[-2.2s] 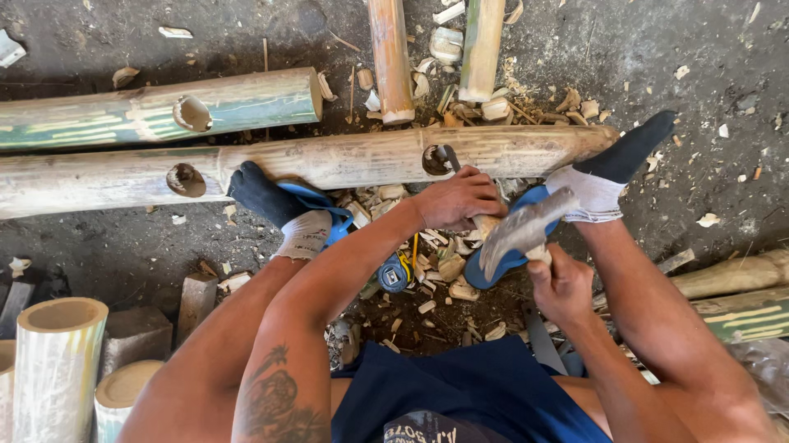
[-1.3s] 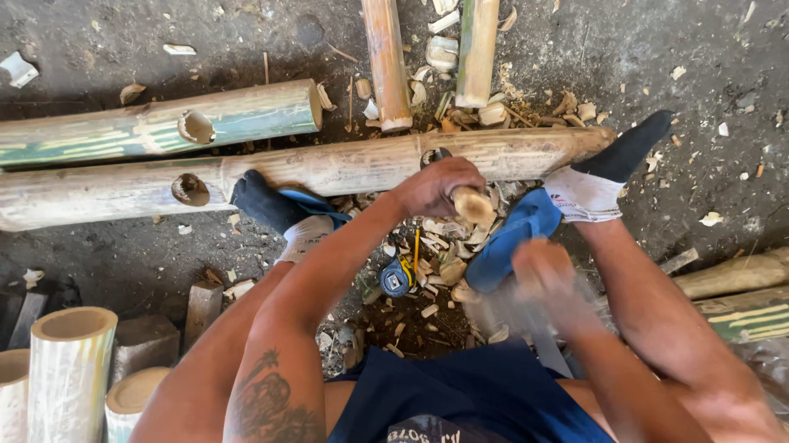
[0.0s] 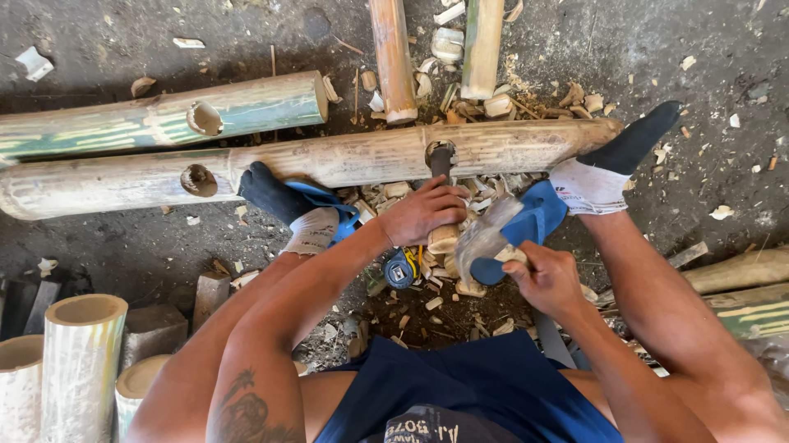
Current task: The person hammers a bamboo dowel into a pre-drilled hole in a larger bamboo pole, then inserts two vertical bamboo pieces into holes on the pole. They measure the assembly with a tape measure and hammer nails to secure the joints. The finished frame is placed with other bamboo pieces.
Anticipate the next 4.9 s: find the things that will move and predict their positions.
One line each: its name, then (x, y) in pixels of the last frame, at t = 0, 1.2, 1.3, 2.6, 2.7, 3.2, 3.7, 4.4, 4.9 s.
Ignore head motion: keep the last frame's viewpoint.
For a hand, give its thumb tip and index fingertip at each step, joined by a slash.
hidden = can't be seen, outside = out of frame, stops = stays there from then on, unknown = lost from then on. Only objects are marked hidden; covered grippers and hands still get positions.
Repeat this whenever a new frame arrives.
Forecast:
claw hammer with wooden handle: (505, 250) (477, 305) (465, 243) (489, 143) (517, 144) (608, 194) (570, 215) (519, 264) (484, 138)
chisel with wooden handle: (441, 207) (433, 199) (432, 192) (449, 137) (457, 151) (504, 182) (481, 187) (468, 181) (449, 141)
left hand: (433, 249)/(469, 220) (446, 227)/(451, 200) (446, 227)/(449, 199) (477, 149)/(478, 114) (469, 171)/(470, 136) (516, 209)/(547, 183) (481, 219)/(518, 195) (481, 209)/(500, 184) (464, 158)/(468, 128)
right hand: (504, 264)/(521, 267) (462, 305)/(490, 278) (456, 272)/(491, 260) (495, 155)/(498, 168) (519, 163)/(512, 167) (599, 206)/(585, 219) (565, 230)/(558, 237) (493, 235)/(517, 236) (490, 157)/(509, 163)

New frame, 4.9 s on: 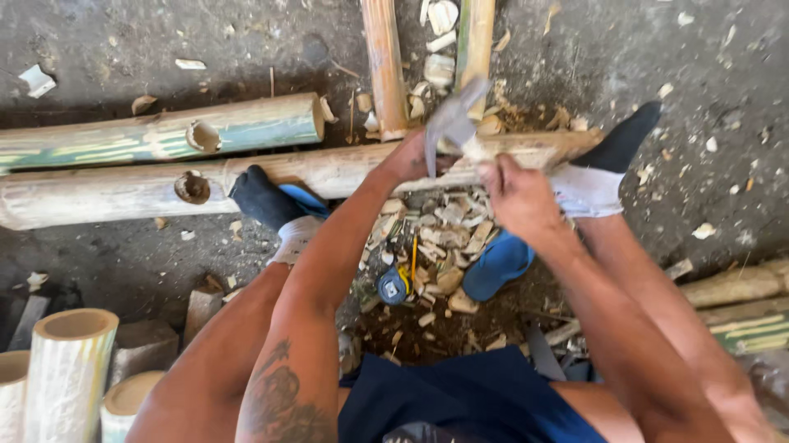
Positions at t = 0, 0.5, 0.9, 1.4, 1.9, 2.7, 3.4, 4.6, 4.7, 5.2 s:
claw hammer with wooden handle: (471, 145) (481, 157) (530, 171) (544, 194) (542, 199) (625, 267) (481, 164) (514, 216) (507, 239) (477, 187)
chisel with wooden handle: (438, 150) (444, 164) (425, 146) (452, 180) (460, 181) (451, 169) (429, 149) (435, 194) (434, 194) (444, 162)
left hand: (452, 166)/(456, 138) (455, 185)/(468, 163) (441, 160)/(438, 127) (461, 201)/(477, 172) (465, 209)/(487, 173) (456, 197)/(465, 154) (447, 173)/(450, 135) (423, 208)/(450, 191) (427, 211)/(454, 192) (449, 177)/(464, 149)
right hand: (478, 163)/(495, 169) (489, 177)/(498, 189) (530, 191)/(525, 205) (545, 218)/(530, 226) (542, 221)/(530, 227) (542, 239)/(535, 223) (489, 187)/(496, 188) (514, 235)/(524, 241) (505, 249)/(516, 249) (480, 201)/(493, 194)

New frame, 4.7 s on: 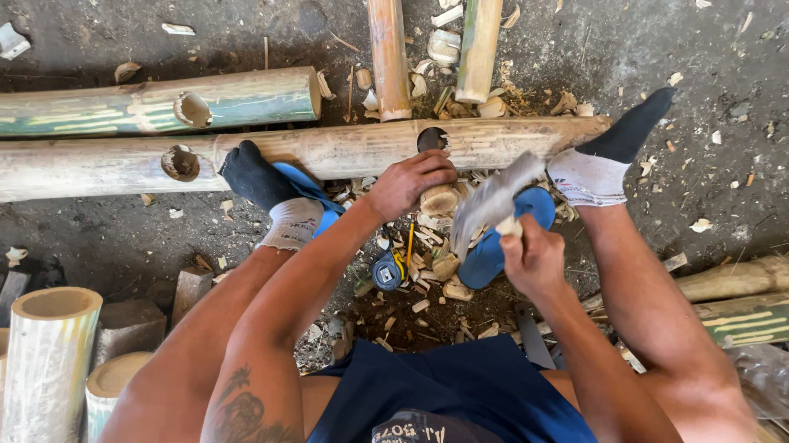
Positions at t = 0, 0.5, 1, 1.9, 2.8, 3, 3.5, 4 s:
claw hammer with wooden handle: (507, 224) (480, 170) (483, 125) (552, 119) (466, 141) (518, 147) (546, 103) (466, 109)
chisel with wooden handle: (436, 177) (448, 146) (438, 132) (441, 130) (434, 136) (468, 170) (417, 124) (424, 135)
left hand: (428, 195)/(456, 176) (452, 161)/(469, 133) (447, 149)/(462, 119) (453, 134)/(451, 105) (450, 150)/(455, 112) (465, 181)/(487, 155) (440, 126)/(432, 111) (436, 139)/(437, 127)
right hand: (504, 233)/(515, 235) (483, 183)/(496, 179) (488, 136)/(501, 145) (549, 148)/(541, 137) (476, 161)/(484, 169) (517, 172)/(510, 178) (543, 146)/(534, 137) (471, 137)/(484, 141)

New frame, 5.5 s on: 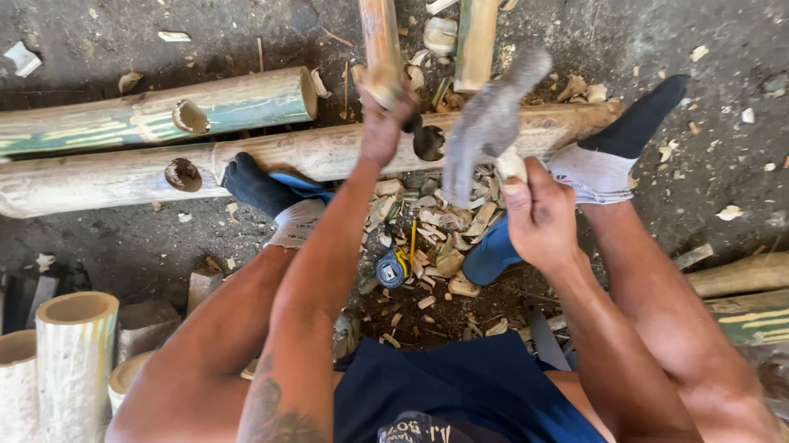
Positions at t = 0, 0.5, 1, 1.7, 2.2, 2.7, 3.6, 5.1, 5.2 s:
claw hammer with wooden handle: (505, 160) (551, 168) (602, 157) (517, 153) (562, 166) (508, 173) (524, 164) (548, 192) (531, 201)
chisel with wooden handle: (392, 101) (463, 132) (475, 132) (438, 163) (474, 140) (464, 147) (387, 104) (437, 194) (436, 189)
left hand: (419, 104)/(395, 79) (476, 152)/(486, 119) (477, 156)/(490, 119) (445, 185)/(454, 153) (478, 168)/(494, 126) (484, 177)/(504, 131) (416, 121)/(405, 87) (445, 217)/(449, 191) (442, 212)/(444, 189)
right hand: (508, 179)/(512, 180) (549, 196)/(534, 199) (572, 180)/(562, 177) (511, 172)/(516, 183) (553, 188)/(539, 202) (512, 196)/(512, 187) (518, 189)/(513, 188) (546, 209)/(546, 219) (530, 218)/(537, 222)

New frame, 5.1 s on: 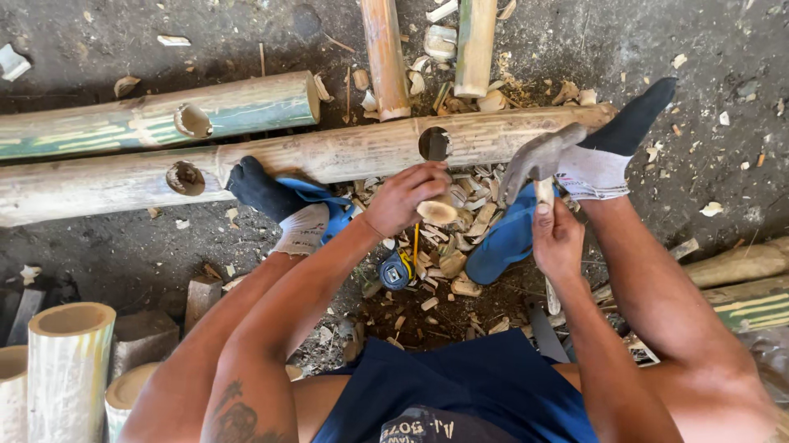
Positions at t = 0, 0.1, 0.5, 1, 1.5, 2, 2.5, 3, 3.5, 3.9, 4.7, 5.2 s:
claw hammer with wooden handle: (544, 187) (528, 197) (476, 243) (451, 248) (448, 219) (490, 157) (471, 221) (455, 216) stops
chisel with wooden handle: (435, 188) (435, 183) (434, 180) (430, 181) (433, 170) (431, 154) (428, 168) (410, 194) (393, 198) stops
short green-yellow bamboo piece: (475, 43) (475, 43) (475, 43) (475, 43) (475, 43) (475, 43) (475, 43) (475, 43) (475, 43) outside (507, 64) (472, 78)
curved pale bamboo chip: hidden hidden hidden hidden hidden hidden (433, 129) (471, 93) (504, 62) (570, 40) stops
left hand: (442, 212)/(447, 186) (439, 207)/(443, 184) (444, 205)/(442, 183) (437, 200)/(439, 180) (441, 190)/(443, 165) (426, 166)/(433, 139) (428, 176)/(426, 154) (408, 203)/(401, 182) (399, 170)/(402, 163) (421, 159)/(423, 130) (425, 127)/(428, 130) (454, 77)/(422, 49)
right hand: (541, 204)/(541, 215) (526, 214)/(532, 217) (481, 258)/(506, 256) (454, 264)/(483, 252) (452, 237)/(475, 237) (495, 182)/(498, 180) (471, 212)/(485, 223) (439, 147)/(443, 145) (452, 93)/(456, 81) (434, 79)/(478, 55) (510, 184)/(500, 164) (504, 239)/(469, 202)

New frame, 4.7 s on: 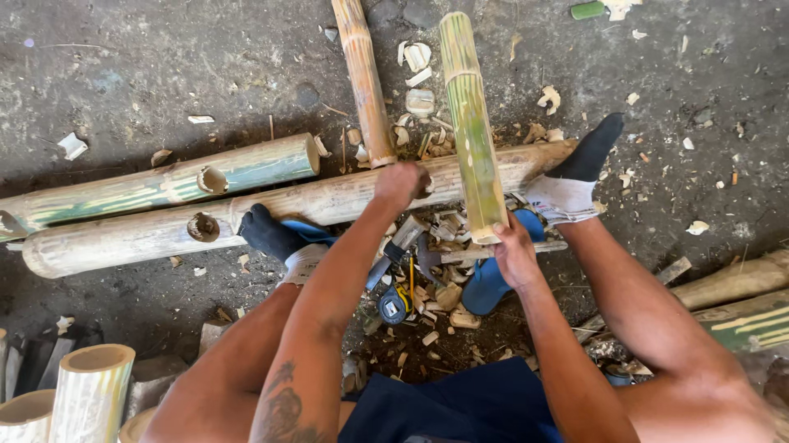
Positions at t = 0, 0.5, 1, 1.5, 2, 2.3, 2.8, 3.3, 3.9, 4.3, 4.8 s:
claw hammer with wooden handle: (459, 256) (459, 256) (453, 256) (477, 238) (692, 184) (503, 179) (500, 246) (449, 268) stops
short green-yellow bamboo piece: (472, 127) (438, 133) (362, 124) (383, 135) (425, 134) (429, 160) (471, 184) (520, 167) (411, 68) (393, 50) (393, 50)
long pale bamboo pole with two holes: (302, 207) (302, 207) (302, 207) (302, 207) (302, 207) (302, 207) (302, 207) (302, 207) (302, 207) (302, 207) (321, 198)
left hand: (418, 179)/(422, 181) (430, 140)/(407, 116) (385, 132)/(338, 102) (412, 176)/(369, 111) (441, 197)/(409, 112) (446, 206)/(416, 119) (491, 220)/(450, 129) (518, 241)/(596, 202) (402, 189)/(394, 173) (380, 184)/(378, 181) (338, 197)/(325, 202)
right hand: (496, 226)/(489, 207) (492, 277)/(460, 244) (451, 271)/(456, 239) (485, 254)/(488, 249) (685, 230)/(708, 220) (557, 245)/(551, 213) (491, 256)/(491, 234) (560, 210)/(490, 215) (409, 122)/(429, 98) (419, 178)/(422, 185) (414, 177)/(400, 180)

